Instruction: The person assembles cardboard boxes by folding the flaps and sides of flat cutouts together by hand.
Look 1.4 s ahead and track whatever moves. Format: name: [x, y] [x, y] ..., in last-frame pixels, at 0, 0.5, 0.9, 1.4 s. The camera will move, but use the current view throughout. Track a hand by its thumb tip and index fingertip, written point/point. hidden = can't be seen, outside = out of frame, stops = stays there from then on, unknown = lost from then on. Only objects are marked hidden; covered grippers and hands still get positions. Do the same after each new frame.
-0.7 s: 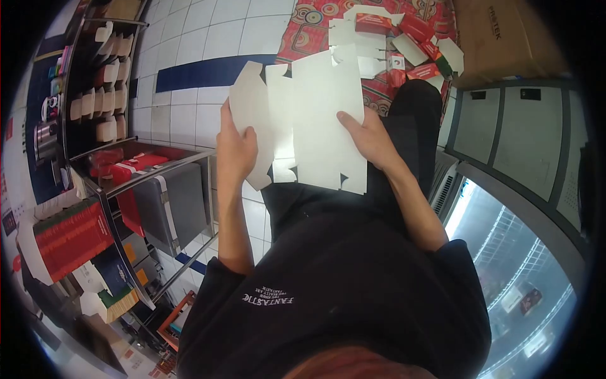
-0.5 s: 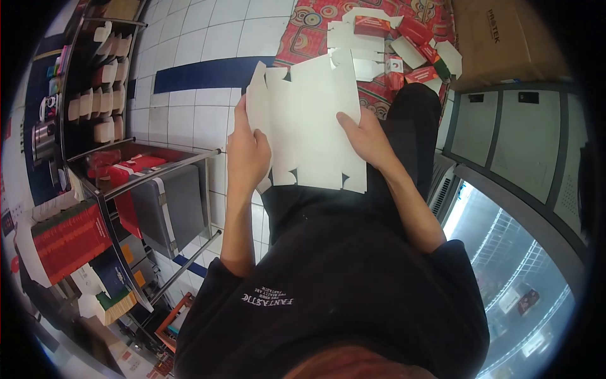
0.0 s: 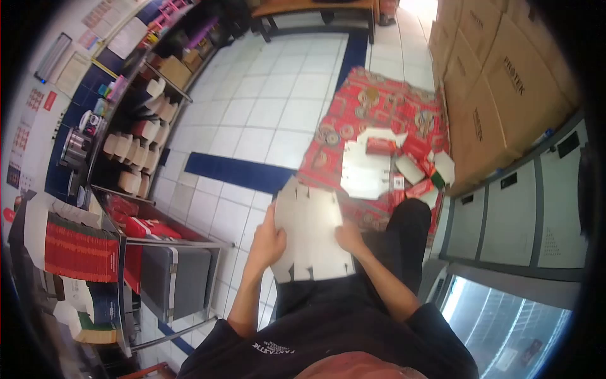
left hand: [279, 231]/[275, 200] [306, 238]/[297, 204] [269, 236]/[286, 233] [319, 250]/[287, 221]
right hand: [337, 229]/[338, 221] [321, 231]/[333, 211] [333, 227]/[339, 206] [324, 236]/[326, 216]

